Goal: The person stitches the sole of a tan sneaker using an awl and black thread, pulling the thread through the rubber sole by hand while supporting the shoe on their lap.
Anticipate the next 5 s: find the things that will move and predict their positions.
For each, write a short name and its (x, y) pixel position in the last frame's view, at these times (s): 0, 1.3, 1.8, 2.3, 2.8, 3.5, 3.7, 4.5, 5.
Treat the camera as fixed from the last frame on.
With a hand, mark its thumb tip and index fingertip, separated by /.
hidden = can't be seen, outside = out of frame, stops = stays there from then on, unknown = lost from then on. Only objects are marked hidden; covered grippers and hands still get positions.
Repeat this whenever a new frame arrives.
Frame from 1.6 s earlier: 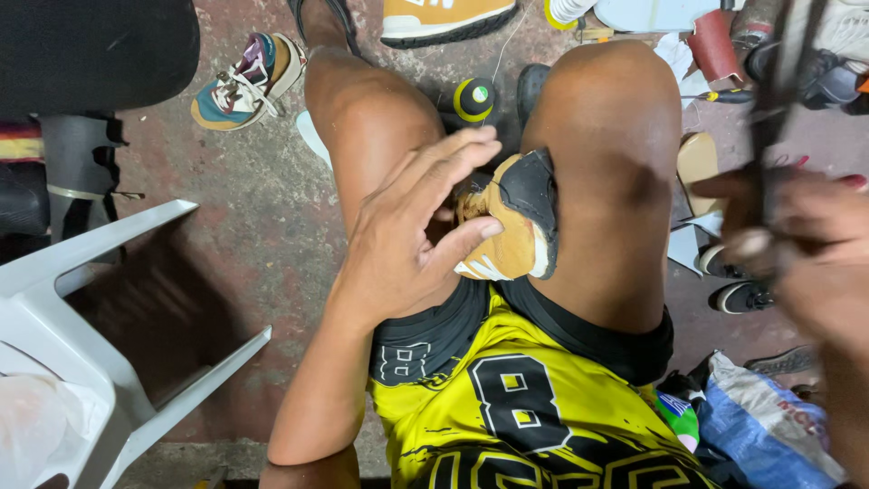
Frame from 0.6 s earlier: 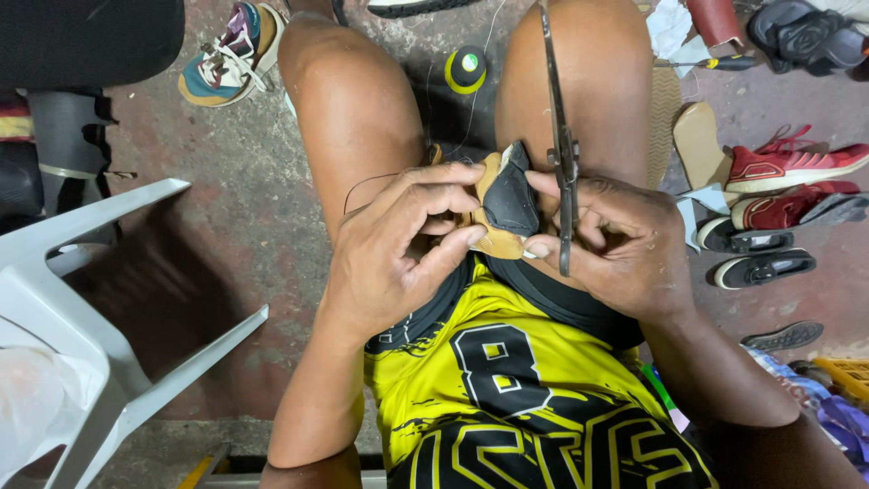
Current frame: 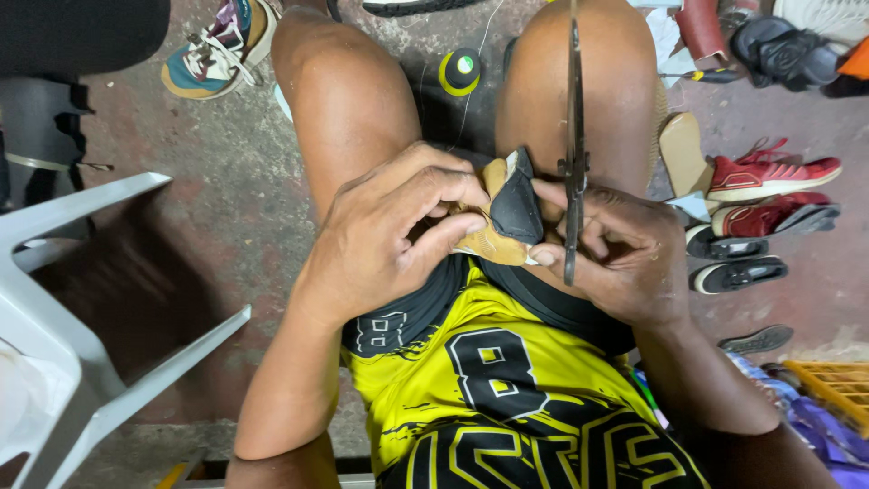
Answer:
tan sneaker with black rubber sole: (500, 211) (493, 214) (493, 221) (506, 234) (526, 222) (522, 202) (547, 195) (556, 179) (525, 163)
large dark metal scissors: (574, 156) (525, 209) (549, 258) (622, 290) (854, 292) (647, 129) (653, 114) (672, 62) (627, 35)
left hand: (478, 217)/(479, 193) (474, 221)/(462, 208) (497, 200)/(477, 187) (533, 207)/(512, 186) (565, 198)/(549, 186) (548, 213)/(540, 199) (554, 283)/(554, 209) (586, 251)/(558, 149) (551, 243)/(566, 124)
right hand: (536, 251)/(543, 184) (524, 262)/(540, 191) (520, 260)/(536, 191) (532, 265)/(551, 200) (544, 257)/(567, 202) (598, 148)/(595, 167) (580, 160)/(579, 170) (573, 100)/(576, 112) (585, 78)/(590, 85)

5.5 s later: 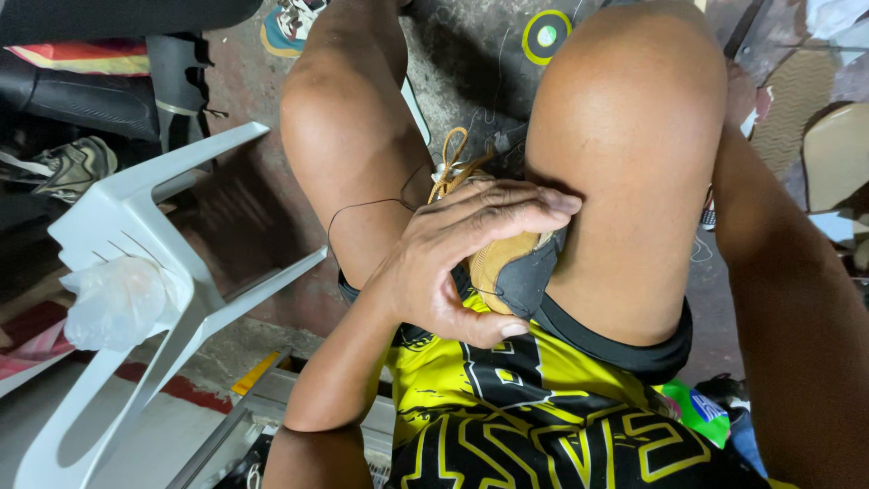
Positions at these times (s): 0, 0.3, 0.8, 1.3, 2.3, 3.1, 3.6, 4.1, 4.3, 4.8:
tan sneaker with black rubber sole: (502, 251) (496, 251) (504, 249) (477, 240) (453, 261) (455, 286) (468, 273) (474, 281) stops
stitching awl with wooden handle: hidden hidden hidden hidden (782, 113) (534, 350) (552, 349) (571, 344) (582, 347) (570, 322)
black thread: (350, 206) (350, 206) (350, 206) (350, 206) (350, 206) (350, 206) (356, 214) (347, 216) (342, 220) (326, 229)
left hand: (525, 327)/(546, 223) (523, 325)/(540, 218) (530, 344)/(559, 217) (493, 344)/(504, 221) (426, 350)/(422, 332) (452, 332)/(434, 305) (440, 363)/(437, 342) (471, 333)/(469, 291) (474, 334)/(475, 294) (489, 330)/(489, 292)
right hand: (678, 45)/(686, 57) (655, 40)/(668, 48) (637, 46)/(655, 47) (652, 54)/(672, 57) (847, 68)/(798, 87) (504, 334)/(499, 308) (504, 334)/(512, 330) (529, 339)/(533, 338) (536, 341)/(547, 340) (522, 317)/(526, 319)

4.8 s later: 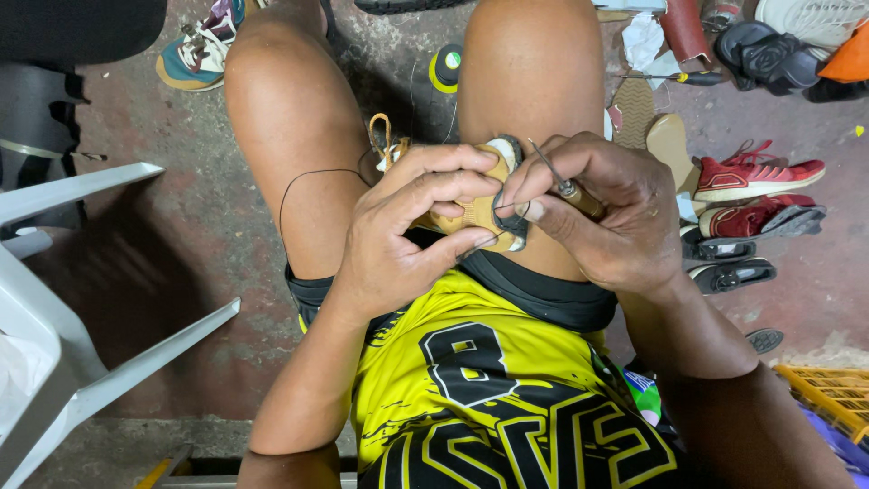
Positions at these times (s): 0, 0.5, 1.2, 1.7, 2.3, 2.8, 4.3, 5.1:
tan sneaker with black rubber sole: (472, 197) (477, 192) (482, 184) (491, 176) (485, 182) (482, 182) (509, 186) (482, 221)
stitching awl with wooden handle: (570, 190) (629, 166) (703, 211) (625, 200) (582, 208) hidden (635, 171) (577, 237)
black thread: (306, 173) (300, 174) (295, 170) (308, 169) (308, 169) (308, 169) (289, 189) (338, 185)
left hand: (491, 236)/(491, 185) (498, 234)/(496, 184) (522, 217)/(520, 160) (524, 215)/(518, 145) (519, 223)/(511, 153) (517, 224)/(509, 156) (362, 239)/(352, 239) (510, 275)/(463, 155)
right hand: (524, 203)/(529, 200) (595, 175)/(604, 168) (664, 203)/(669, 197) (608, 193)/(599, 185) (577, 218)/(570, 189) (613, 242)/(611, 162) (573, 205)/(597, 116) (497, 280)/(515, 171)

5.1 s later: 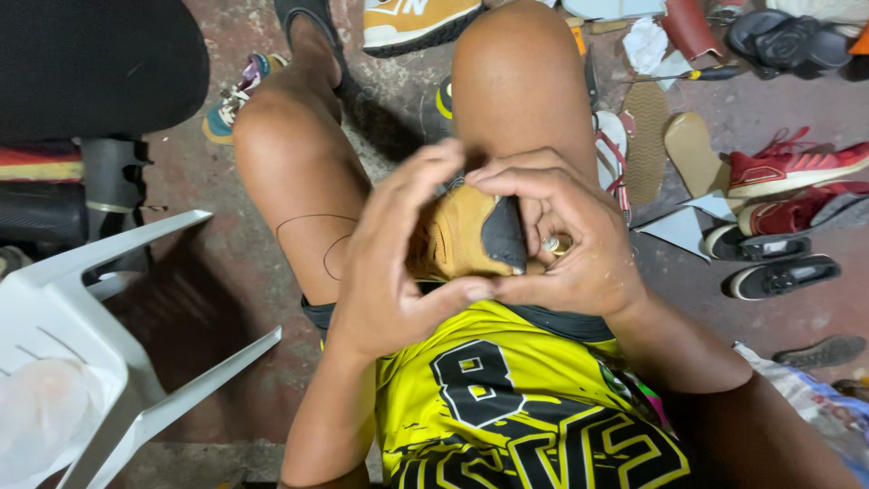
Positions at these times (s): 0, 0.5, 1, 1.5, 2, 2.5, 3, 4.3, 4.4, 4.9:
tan sneaker with black rubber sole: (468, 234) (460, 244) (480, 251) (479, 251) (478, 246) (483, 231) (491, 231) (473, 234) (474, 228) (485, 214)
stitching awl with wooden handle: (557, 244) (549, 263) (597, 250) (580, 282) (579, 280) (584, 271) (602, 275) (605, 258) (603, 256) (638, 226)
left hand: (488, 283)/(439, 174) (484, 284)/(481, 191) (511, 292)/(521, 217) (512, 299)/(532, 215) (513, 291)/(526, 215) (523, 274)/(540, 198) (544, 265)/(555, 197) (416, 259)/(388, 260) (440, 250)/(417, 255) (431, 240)/(455, 211)
right hand: (483, 289)/(491, 185) (496, 321)/(498, 205) (561, 245)/(559, 226) (573, 293)/(543, 266) (579, 301)/(540, 266) (608, 314)/(557, 254) (618, 324)/(579, 251) (641, 294)/(591, 245) (636, 290)/(587, 244) (646, 243)/(620, 212)

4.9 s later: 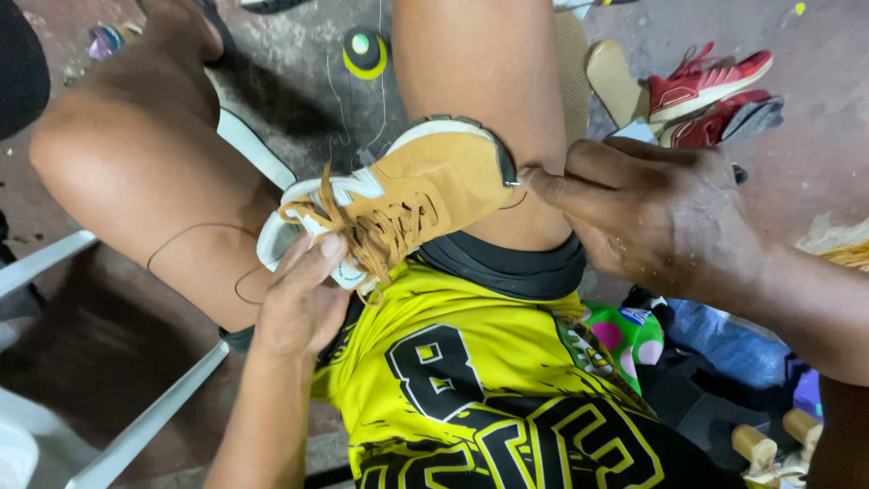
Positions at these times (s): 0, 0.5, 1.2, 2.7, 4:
tan sneaker with black rubber sole: (394, 204) (381, 203) (389, 199) (373, 200) (401, 189)
stitching awl with wooden handle: (557, 187) (529, 188) hidden (607, 180) (607, 180)
black thread: (187, 230) (187, 230) (187, 230) (176, 250) (379, 237)
left hand: (337, 250)/(361, 206) (355, 232)/(384, 185) (376, 236)/(399, 206) (173, 321)/(182, 324) (350, 246)/(329, 241)
right hand: (568, 204)/(534, 178) (549, 205)/(508, 171) (537, 203)/(525, 192) (409, 214)/(417, 177) (403, 245)/(388, 226)

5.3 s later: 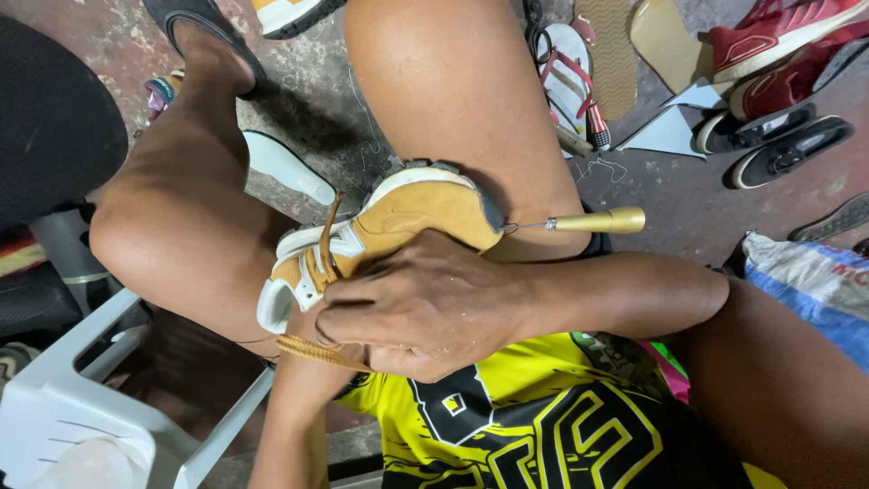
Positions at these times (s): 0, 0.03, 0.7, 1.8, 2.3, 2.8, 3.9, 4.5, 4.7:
tan sneaker with black rubber sole: (387, 234) (387, 234) (393, 255) (391, 238) (387, 230) (381, 241) (375, 257) (340, 267) (341, 265)
stitching awl with wooden handle: (587, 221) (587, 221) (542, 253) (506, 245) (509, 233) (502, 240) (505, 248) (517, 256) (520, 255)
black thread: (247, 341) (246, 341) (260, 343) (257, 334) (252, 327) (246, 335) (465, 264) (247, 349) (248, 345)
left hand: (371, 317)/(372, 281) (372, 308)/(373, 272) (382, 295)/(378, 258) (388, 282)/(393, 252) (382, 268)/(388, 245) (369, 272)/(374, 244) (325, 309)/(342, 288) (467, 268)/(455, 251) (462, 279)/(457, 256)
right hand: (372, 345)/(349, 332) (373, 346)/(350, 335) (528, 318)/(523, 238) (532, 268)/(486, 246) (514, 252)/(490, 235) (505, 247)/(487, 230) (524, 248)/(533, 238) (538, 271)/(511, 250) (532, 256)/(517, 250)

